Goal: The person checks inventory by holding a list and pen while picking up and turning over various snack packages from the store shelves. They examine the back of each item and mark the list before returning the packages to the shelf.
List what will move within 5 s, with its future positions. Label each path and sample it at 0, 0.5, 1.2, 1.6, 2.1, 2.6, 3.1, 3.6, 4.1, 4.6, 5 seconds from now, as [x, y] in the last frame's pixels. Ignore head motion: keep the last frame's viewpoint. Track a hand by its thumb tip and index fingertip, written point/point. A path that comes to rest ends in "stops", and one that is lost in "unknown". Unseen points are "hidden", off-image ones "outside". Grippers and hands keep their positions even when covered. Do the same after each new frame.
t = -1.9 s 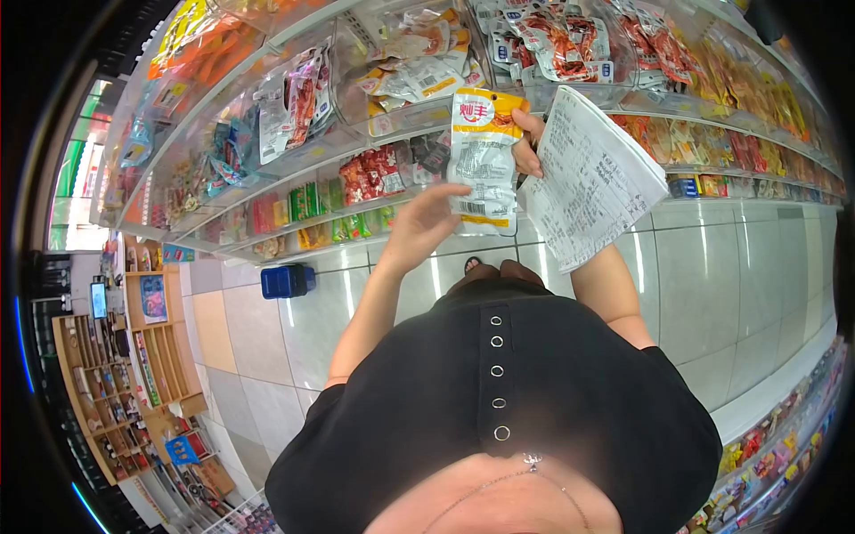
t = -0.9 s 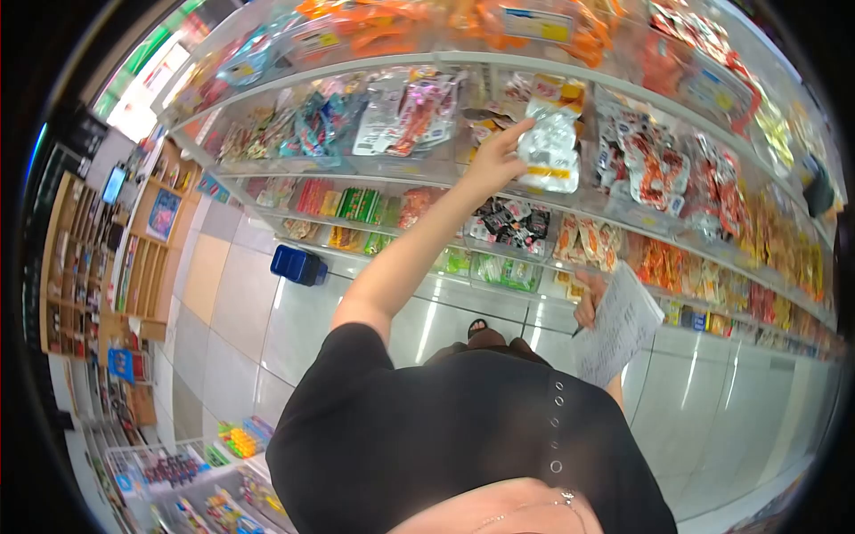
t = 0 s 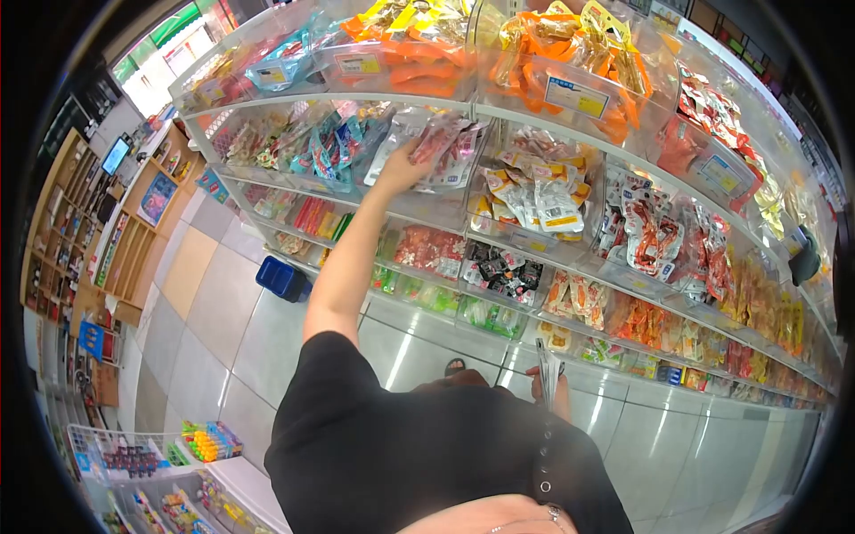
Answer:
handwritten paper list: [548, 374] [534, 373] [490, 396] [456, 355] [440, 367] [432, 335] [391, 283] [305, 191] [306, 198] [291, 217] [294, 213]
pen: hidden hidden [526, 372] [481, 335] [465, 368] hidden hidden hidden [335, 188] [321, 197] hidden
silver-white snack packet: [397, 147] [389, 209] [372, 239] [334, 212] [421, 149] [391, 157] [391, 157] [391, 157] hidden hidden hidden
blue snack packet: hidden hidden hidden hidden [302, 150] [323, 158] [256, 142] [274, 205] [265, 228] [257, 249] [258, 248]
left hand: [431, 171]/[421, 144] [371, 244]/[408, 205] [354, 292]/[391, 243] [292, 249]/[335, 215] [411, 135]/[421, 124] [315, 158]/[330, 152] [267, 143]/[265, 139] [288, 196]/[295, 195] [276, 221]/[290, 227] [263, 268]/[273, 255] [255, 274]/[264, 257]
right hand: [545, 366]/[531, 375] [548, 349]/[537, 353] [502, 381]/[505, 380] [464, 340]/[478, 331] [443, 377]/[454, 376] [441, 345]/[446, 347] [388, 267]/[397, 256] [307, 172]/[308, 173] [312, 181]/[324, 179] [298, 195]/[308, 190] [300, 193]/[304, 196]

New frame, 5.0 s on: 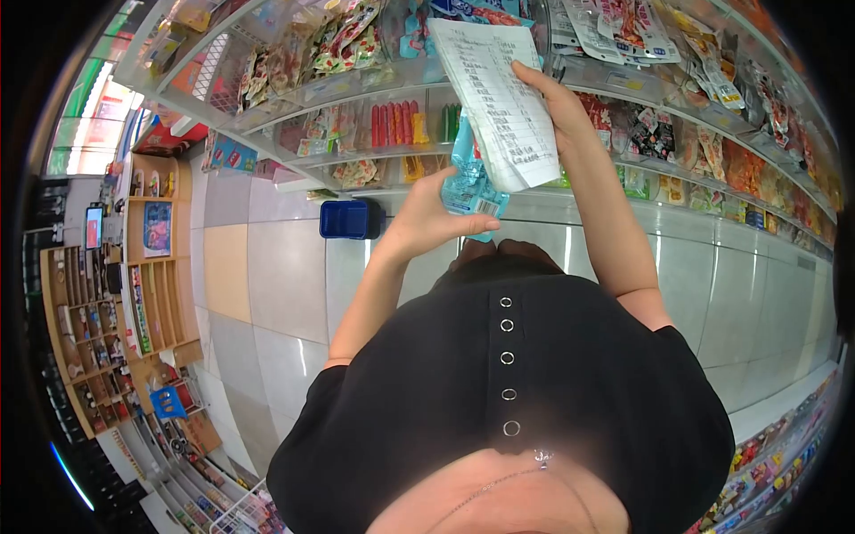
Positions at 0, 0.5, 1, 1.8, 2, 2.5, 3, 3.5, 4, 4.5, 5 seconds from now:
handwritten paper list: [497, 103] [490, 103] [522, 107] [522, 98] [593, 126] [625, 170] [593, 175] [560, 161] [545, 168] stops
blue snack packet: [470, 174] [469, 182] [500, 178] [501, 176] [530, 103] [459, 18] stops
green snack packet: hidden hidden hidden hidden hidden [311, 40] [339, 34] [281, 72] [279, 123] [274, 145] [270, 133]
left hand: [489, 219]/[482, 185] [451, 179]/[468, 194] [502, 188]/[495, 208] [498, 170]/[507, 178] [499, 126]/[507, 135] outside [339, 27]/[333, 28] [280, 77]/[288, 68] [282, 141]/[284, 121] [266, 149]/[274, 132] [257, 140]/[273, 114]
right hand: [518, 68]/[497, 76] [506, 65]/[483, 72] [525, 65]/[499, 69] [545, 56]/[529, 60] [600, 106]/[584, 100] [632, 162]/[619, 168] [603, 166]/[586, 162] [568, 146]/[550, 148] [550, 153]/[536, 154] stops

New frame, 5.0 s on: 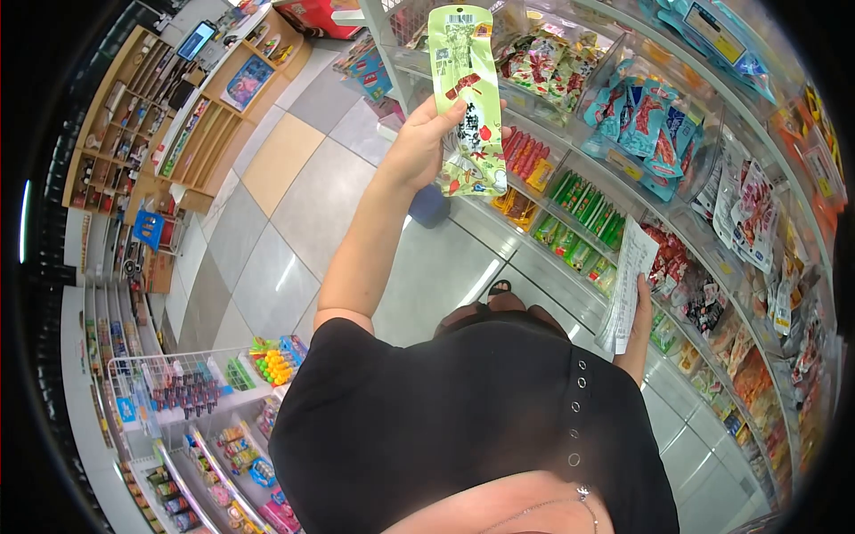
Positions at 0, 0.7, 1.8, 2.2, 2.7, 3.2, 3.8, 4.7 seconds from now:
handwritten paper list: [628, 284] [617, 286] [610, 286] [589, 285] [390, 200] [360, 165] [453, 146] [471, 163]
pen: hidden hidden hidden [612, 276] [408, 165] [400, 124] [524, 101] [555, 107]
green snack packet: [468, 101] [462, 111] [432, 109] [437, 116] [349, 98] [313, 97] [345, 73] [361, 88]
left hand: [461, 100]/[484, 89] [456, 103]/[468, 100] [438, 105]/[454, 129] [408, 98]/[435, 93] [310, 99]/[332, 88] [275, 92]/[283, 81] [273, 85]/[249, 53] [290, 125]/[271, 71]
right hand: [643, 275]/[627, 267] [632, 275]/[618, 266] [634, 291]/[626, 279] [595, 274]/[604, 252] [387, 177]/[392, 164] [366, 130]/[374, 132] [497, 86]/[496, 80] [534, 94]/[532, 76]

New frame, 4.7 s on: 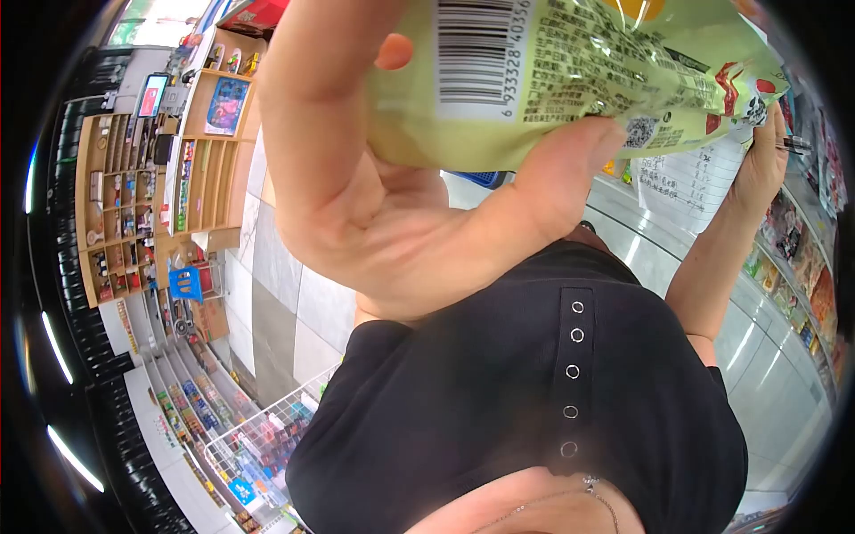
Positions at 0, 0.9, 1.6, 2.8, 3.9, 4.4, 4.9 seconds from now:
handwritten paper list: [688, 180] [692, 189] [686, 200] [592, 208] [575, 146] [552, 75] [550, 133]
pen: [792, 144] [802, 162] [786, 155] [635, 164] [630, 134] [599, 71] [593, 68]
green snack packet: [574, 77] [590, 93] [601, 101] outside outside stops
pale yellow snack packet: hidden hidden hidden hidden outside outside [534, 57]
left hand: [523, 203]/[413, 39] [564, 281]/[436, 55] [558, 305]/[385, 41] [610, 72]/[571, 34] outside outside [506, 75]/[518, 35]
right hand: [765, 111]/[756, 82] [777, 132]/[771, 103] [757, 125]/[746, 96] [608, 168]/[596, 167] [597, 126]/[606, 111] [564, 61]/[579, 38] [547, 62]/[542, 58]

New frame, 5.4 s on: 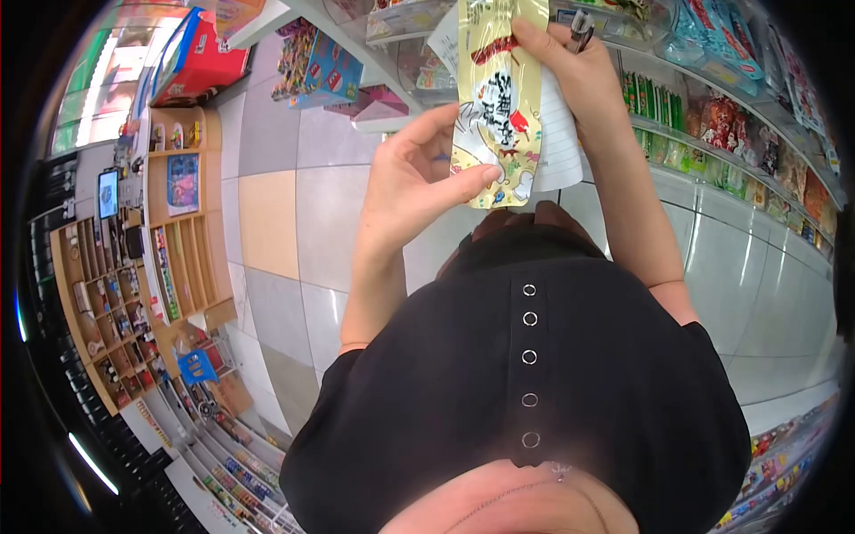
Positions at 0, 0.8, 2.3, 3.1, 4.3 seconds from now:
handwritten paper list: [556, 133] [543, 134] [558, 163] [451, 117] [501, 186]
pen: [581, 29] [543, 46] [514, 87] [486, 201] [512, 149]
pale yellow snack packet: [498, 80] [488, 80] [419, 142] [366, 158] [369, 129]
left hand: [494, 173]/[478, 116] [498, 174]/[482, 147] [455, 167]/[449, 150] [383, 143]/[367, 118] [391, 149]/[384, 88]
right hand: [517, 34]/[507, 39] [496, 54]/[488, 59] [484, 113]/[491, 107] [478, 176]/[474, 157] [481, 162]/[480, 155]

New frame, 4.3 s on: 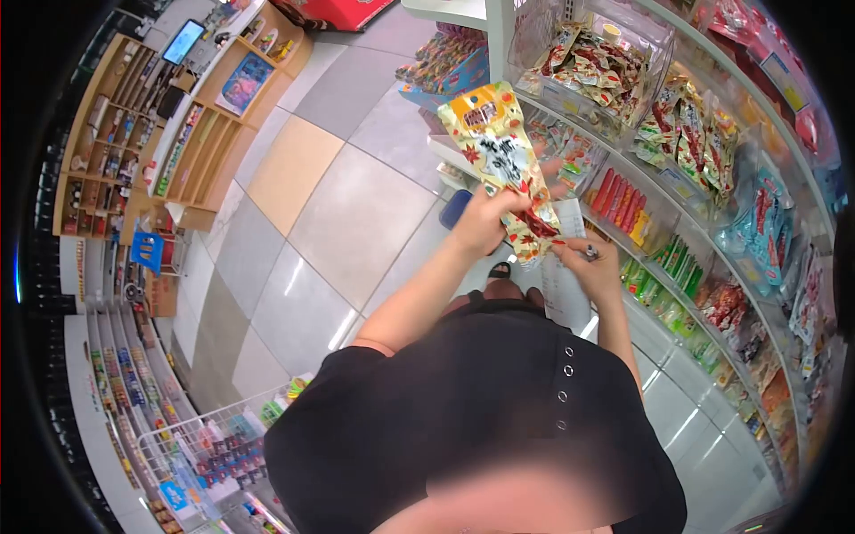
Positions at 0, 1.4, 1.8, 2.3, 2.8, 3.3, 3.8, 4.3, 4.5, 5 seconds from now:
handwritten paper list: [561, 274] [566, 289] [557, 280] [583, 274] [589, 285] [585, 293] [570, 301] [545, 293] [551, 299] [548, 300]
pen: [585, 252] [601, 246] [605, 245] [635, 241] [635, 250] [630, 257] [621, 259] [602, 257] stops
pale yellow snack packet: [502, 170] [545, 161] [529, 165] [549, 181] [551, 190] [543, 190] [528, 198] [564, 163] [561, 168] [554, 174]
left hand: [526, 202]/[540, 151] [536, 149]/[547, 140] [519, 152]/[524, 134] [502, 155]/[513, 148] [498, 164]/[513, 162] [478, 159]/[500, 156] [511, 182]/[514, 173] [565, 249]/[533, 156] [559, 250]/[529, 161] [558, 250]/[550, 180]
right hand: [558, 248]/[559, 242] [565, 245]/[560, 238] [571, 243]/[572, 229] [609, 229]/[606, 218] [610, 237]/[606, 227] [613, 239]/[603, 230] [603, 240]/[583, 240] [574, 236]/[565, 227] [586, 241]/[571, 232] [590, 234]/[572, 231]

